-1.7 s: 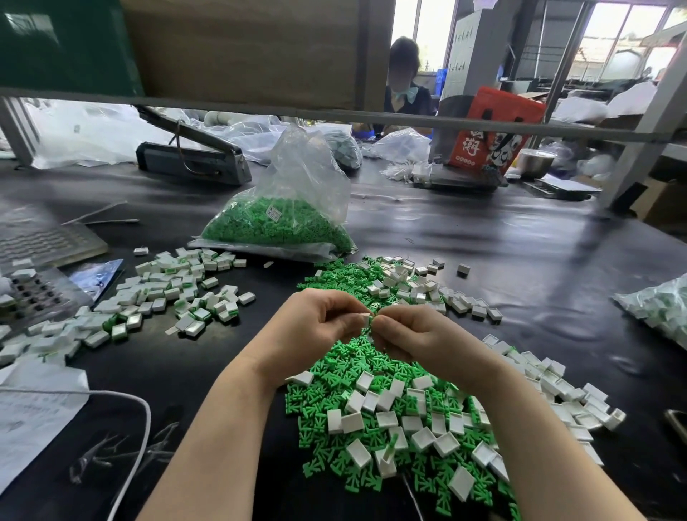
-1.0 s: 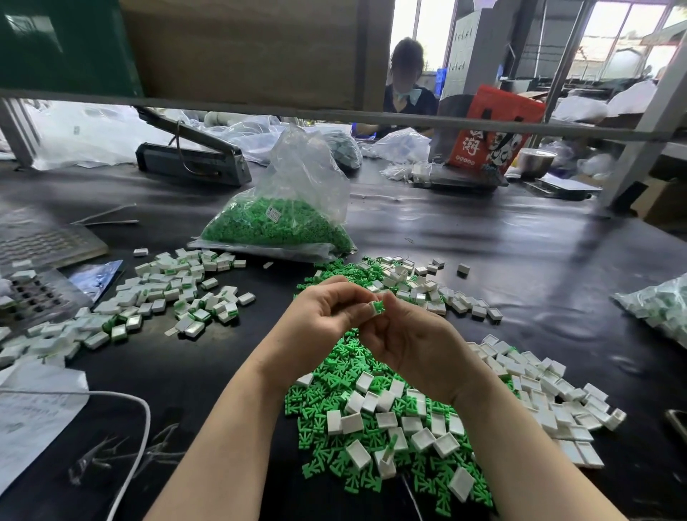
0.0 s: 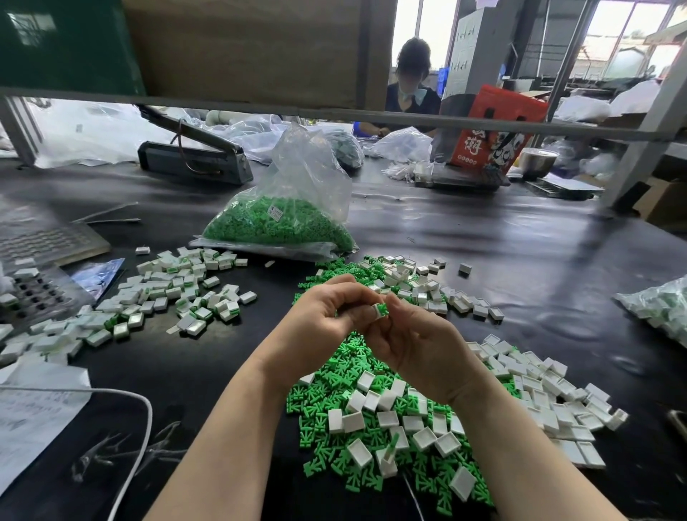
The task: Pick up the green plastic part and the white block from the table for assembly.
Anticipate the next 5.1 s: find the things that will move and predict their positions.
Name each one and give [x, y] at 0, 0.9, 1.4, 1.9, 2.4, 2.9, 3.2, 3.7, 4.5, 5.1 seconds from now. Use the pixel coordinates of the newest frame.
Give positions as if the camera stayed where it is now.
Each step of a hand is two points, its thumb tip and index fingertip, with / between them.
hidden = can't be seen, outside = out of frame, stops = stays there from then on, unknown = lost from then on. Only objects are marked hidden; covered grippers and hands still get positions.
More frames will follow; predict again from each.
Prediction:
green plastic clip: [382, 310] [384, 313] [374, 308] [372, 313] [373, 320] [369, 320] [372, 315] [374, 315] [372, 321] hidden
white plastic block: [377, 309] [379, 313] [369, 306] hidden hidden hidden [369, 315] [371, 316] [370, 323] [380, 355]
left hand: [375, 310]/[385, 308] [376, 313]/[387, 310] [370, 308]/[371, 312] [369, 313]/[363, 331] [372, 325]/[365, 339] [366, 324]/[361, 338] [369, 310]/[366, 332] [371, 307]/[364, 329] [372, 314]/[375, 320] [395, 371]/[375, 375]
right hand: [383, 299]/[362, 311] [385, 299]/[358, 314] [377, 295]/[377, 322] [374, 311]/[381, 335] [374, 326]/[382, 346] [368, 326]/[376, 349] [372, 316]/[376, 340] [374, 317]/[383, 344] [370, 325]/[376, 344] [374, 358]/[380, 373]

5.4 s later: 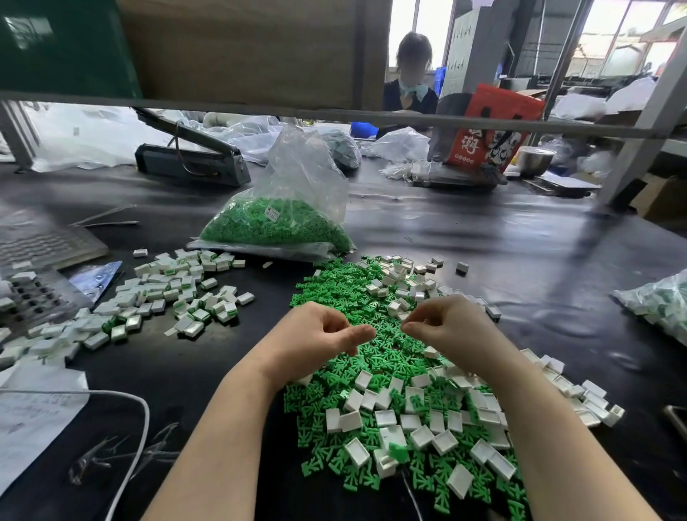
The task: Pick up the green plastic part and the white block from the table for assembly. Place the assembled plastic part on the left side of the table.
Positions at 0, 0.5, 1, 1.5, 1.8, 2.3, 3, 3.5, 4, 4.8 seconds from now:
white plastic block: hidden hidden [404, 299] [369, 295] [365, 297] [357, 287] [364, 284] [371, 288] stops
left hand: [380, 329]/[357, 353] [362, 324]/[346, 339] [383, 321]/[377, 307] [380, 307]/[376, 287] [383, 307]/[368, 293] [372, 293]/[359, 288] [367, 288]/[364, 281] [373, 293]/[372, 283] [373, 293]/[369, 287] [372, 294]/[370, 290]
right hand: [397, 326]/[399, 329] [434, 319]/[421, 311] [396, 297]/[404, 287] [385, 341]/[384, 319] [385, 337]/[382, 327] [382, 328]/[384, 327] [385, 292]/[387, 276] [382, 287]/[386, 281] [398, 278]/[394, 274] [378, 287]/[382, 284]

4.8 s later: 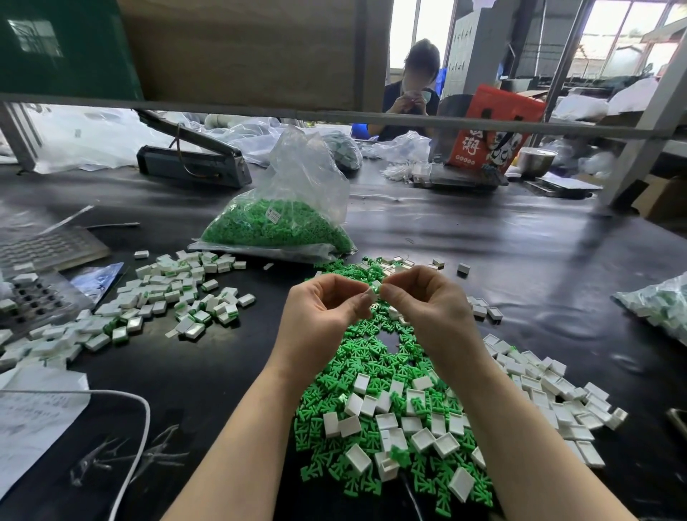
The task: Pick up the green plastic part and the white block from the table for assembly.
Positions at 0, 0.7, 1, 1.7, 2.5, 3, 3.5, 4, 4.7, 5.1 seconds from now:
white plastic block: [371, 291] [376, 326] [379, 329] [376, 322] [373, 313] [383, 300] [378, 301] [377, 296] hidden hidden
green plastic clip: [377, 288] [379, 324] [381, 328] [372, 336] [377, 311] [384, 302] [381, 300] [381, 294] hidden hidden
left hand: [373, 296]/[370, 292] [374, 327]/[373, 344] [381, 330]/[372, 348] [369, 340]/[362, 351] [371, 318]/[376, 316] [377, 302]/[383, 300] [375, 299]/[382, 300] [376, 298]/[383, 304] [373, 311]/[372, 313] [368, 306]/[370, 315]
right hand: [379, 289]/[383, 286] [380, 322]/[383, 342] [379, 331]/[392, 355] [371, 341]/[380, 361] [380, 300]/[378, 339] [388, 280]/[363, 314] [385, 283]/[360, 306] [383, 281]/[355, 309] [367, 298]/[341, 308] [368, 293]/[343, 322]

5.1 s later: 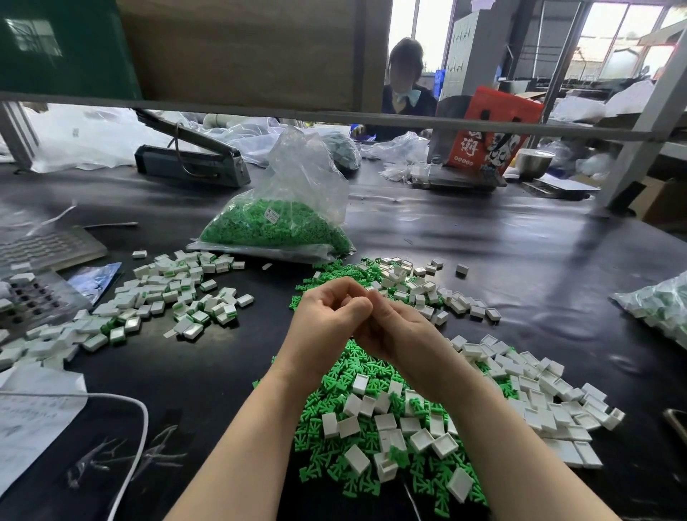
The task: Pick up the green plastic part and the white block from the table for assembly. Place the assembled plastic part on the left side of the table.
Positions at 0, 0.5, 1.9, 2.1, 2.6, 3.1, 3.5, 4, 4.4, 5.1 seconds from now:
white plastic block: hidden [257, 296] [180, 328] stops
white plastic block: hidden hidden [379, 296] [370, 290] [351, 282] [365, 289] [376, 288] [373, 291] [374, 306] [372, 317]
green plastic clip: hidden hidden hidden hidden hidden [395, 286] [387, 285] [377, 288] [377, 306] [376, 317]
left hand: [367, 306]/[369, 315] [259, 293]/[269, 295] [389, 307]/[386, 290] [379, 300]/[377, 286] [350, 284]/[353, 274] [364, 289]/[363, 283] [378, 296]/[372, 293] [378, 296]/[374, 297] [371, 307]/[373, 305] [369, 320]/[371, 319]
right hand: [367, 293]/[342, 322] [414, 307]/[417, 322] [379, 313]/[377, 307] [371, 350]/[364, 332] [376, 331]/[379, 330] [399, 284]/[396, 279] [390, 284]/[392, 281] [382, 288]/[386, 286] [380, 308]/[382, 325] [375, 319]/[382, 346]

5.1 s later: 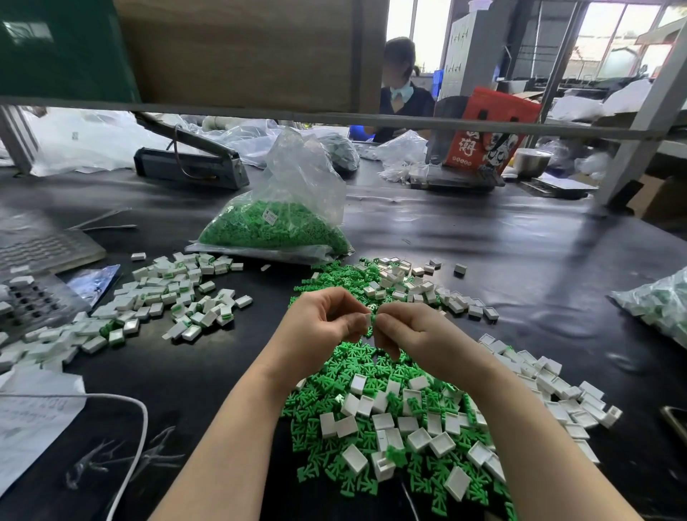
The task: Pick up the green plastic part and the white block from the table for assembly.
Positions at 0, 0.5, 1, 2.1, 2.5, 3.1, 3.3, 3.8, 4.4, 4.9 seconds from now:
white plastic block: [369, 317] [368, 327] [367, 332] [375, 316] [374, 311] [366, 314] hidden hidden hidden [375, 304]
green plastic clip: [374, 317] [371, 327] [369, 332] [380, 316] [378, 310] [369, 313] hidden hidden hidden [377, 298]
left hand: [366, 320]/[369, 319] [364, 328]/[368, 330] [362, 333]/[363, 334] [376, 317]/[380, 313] [373, 314]/[378, 310] [367, 320]/[374, 318] [367, 322]/[369, 322] [369, 318]/[368, 317] [370, 319]/[368, 318] [374, 302]/[378, 306]
right hand: [372, 319]/[379, 346] [370, 328]/[383, 352] [368, 333]/[377, 354] [382, 304]/[360, 327] [377, 307]/[348, 315] [369, 318]/[350, 320] [368, 311]/[349, 319] [368, 306]/[342, 307] [365, 308]/[341, 311] [382, 287]/[352, 323]

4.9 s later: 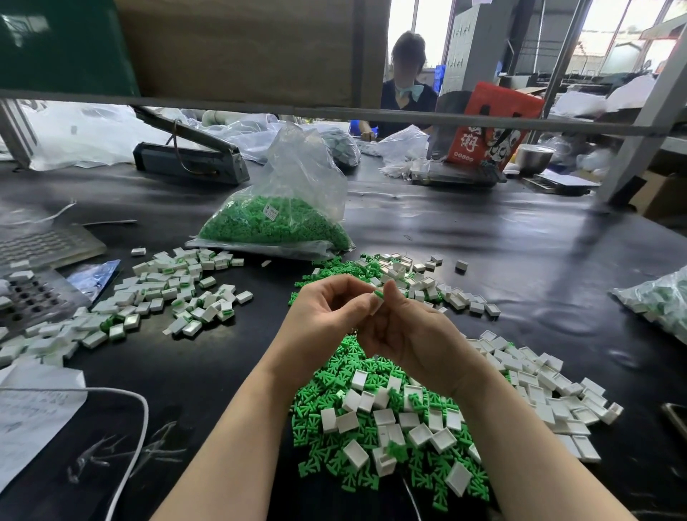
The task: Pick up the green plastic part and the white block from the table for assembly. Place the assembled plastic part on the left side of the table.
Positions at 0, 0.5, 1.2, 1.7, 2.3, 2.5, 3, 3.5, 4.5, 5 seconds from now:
white plastic block: [377, 300] [297, 286] hidden hidden hidden hidden hidden hidden hidden hidden
white plastic block: hidden hidden hidden [397, 309] [383, 291] [377, 291] [370, 290] [377, 286] stops
left hand: [376, 298]/[380, 302] [295, 284]/[306, 293] [215, 291]/[239, 280] [376, 309]/[377, 308] [387, 298]/[382, 288] [382, 298]/[377, 289] [375, 295]/[369, 289] [378, 292]/[374, 284] [383, 293]/[375, 292] [383, 295]/[376, 293]
right hand: [385, 283]/[354, 319] [407, 293]/[399, 314] [424, 347]/[435, 345] [395, 314]/[404, 302] [400, 290]/[394, 286] [405, 314]/[399, 311] [394, 343]/[397, 336] [398, 283]/[396, 276] [396, 281]/[398, 277] [386, 285]/[388, 283]

